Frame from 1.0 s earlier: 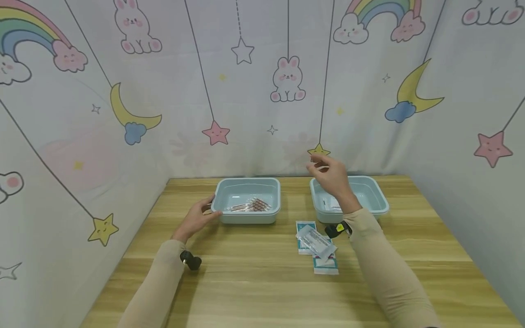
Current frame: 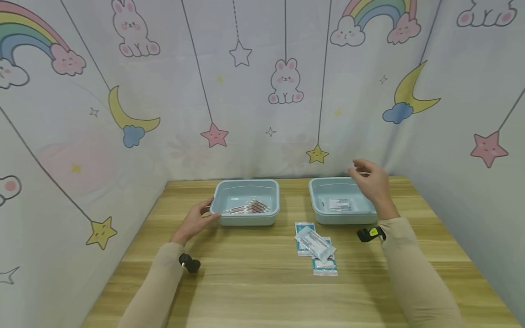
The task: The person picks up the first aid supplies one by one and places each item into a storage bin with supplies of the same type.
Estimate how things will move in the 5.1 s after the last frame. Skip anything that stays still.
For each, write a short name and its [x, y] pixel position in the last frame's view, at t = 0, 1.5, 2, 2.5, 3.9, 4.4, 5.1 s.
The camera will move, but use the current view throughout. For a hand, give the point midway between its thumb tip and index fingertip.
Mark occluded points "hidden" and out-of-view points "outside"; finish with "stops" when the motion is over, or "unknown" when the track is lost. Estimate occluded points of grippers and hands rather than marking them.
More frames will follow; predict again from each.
left hand: [214, 204] [214, 204] [214, 204] [214, 204] [248, 205] [266, 217] [284, 229]
right hand: [344, 164] [373, 188] [375, 194] stops

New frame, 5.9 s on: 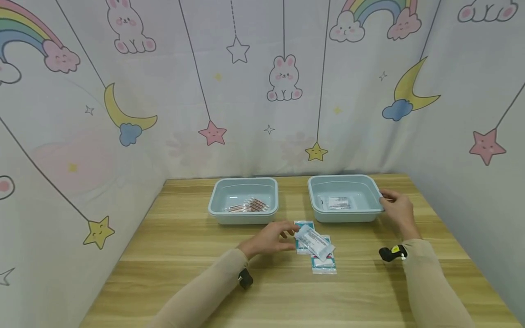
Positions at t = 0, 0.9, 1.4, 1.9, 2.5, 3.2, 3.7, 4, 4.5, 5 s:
white-backed teal wipe packet: [314, 242] [314, 243] [314, 242] [315, 243] [315, 251] [312, 248] [314, 243] [315, 240] [316, 235] [317, 227]
left hand: [293, 236] [300, 238] [302, 237] [303, 234] [300, 243] [298, 242] [298, 238] [298, 236] [299, 232] [300, 226]

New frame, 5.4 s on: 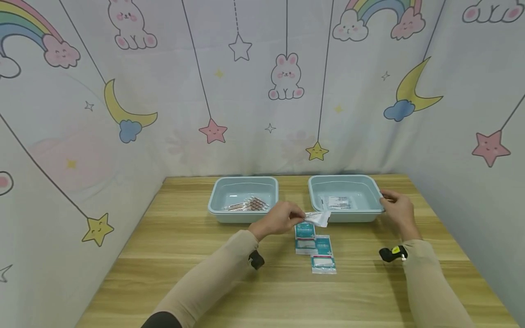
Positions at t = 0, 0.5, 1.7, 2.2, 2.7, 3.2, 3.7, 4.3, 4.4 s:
white-backed teal wipe packet: [317, 218] [315, 209] [318, 196] [320, 191] [323, 187] [324, 184] [329, 177] [329, 175] [326, 183]
left hand: [300, 219] [298, 212] [299, 200] [302, 196] [303, 192] [306, 188] [312, 183] [319, 184] [320, 185]

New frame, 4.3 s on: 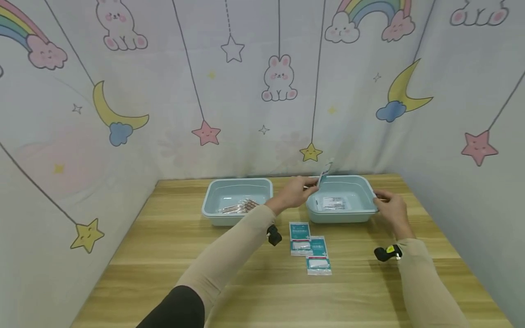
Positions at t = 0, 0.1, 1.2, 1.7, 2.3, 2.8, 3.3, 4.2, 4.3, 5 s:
white-backed teal wipe packet: [323, 176] [320, 184] [312, 199] [306, 201] stops
left hand: [314, 185] [314, 186] [312, 194] [309, 196] [301, 212] [297, 226] [296, 232] [297, 233] stops

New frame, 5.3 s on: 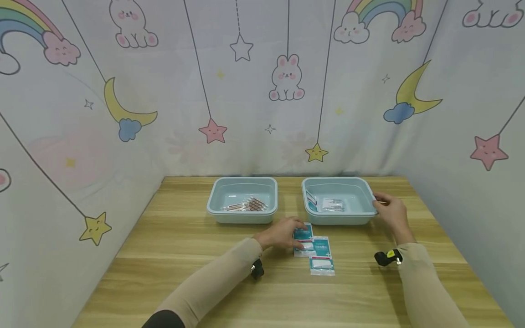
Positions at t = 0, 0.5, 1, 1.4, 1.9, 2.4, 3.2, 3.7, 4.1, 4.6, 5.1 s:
teal and white wipe packet: [304, 240] [303, 240] [302, 239] [302, 238] [303, 238] [303, 237] [304, 230] [306, 227] [307, 223] stops
left hand: [300, 237] [298, 241] [297, 243] [297, 241] [295, 240] [295, 239] [296, 232] [298, 228] [298, 225] stops

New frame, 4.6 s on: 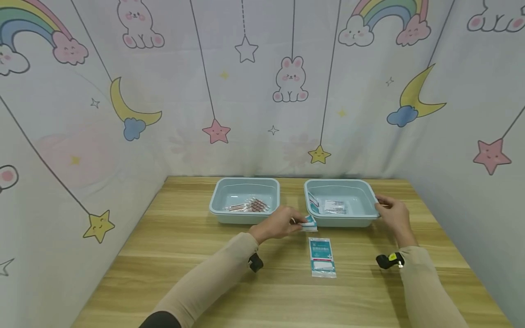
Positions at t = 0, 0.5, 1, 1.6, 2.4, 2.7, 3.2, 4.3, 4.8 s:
teal and white wipe packet: [308, 223] [310, 222] [311, 221] [311, 214] [313, 205] [314, 204] [318, 201] [325, 198] [327, 198]
left hand: [300, 225] [301, 223] [302, 221] [302, 215] [305, 207] [306, 206] [310, 204] [316, 201] [318, 201]

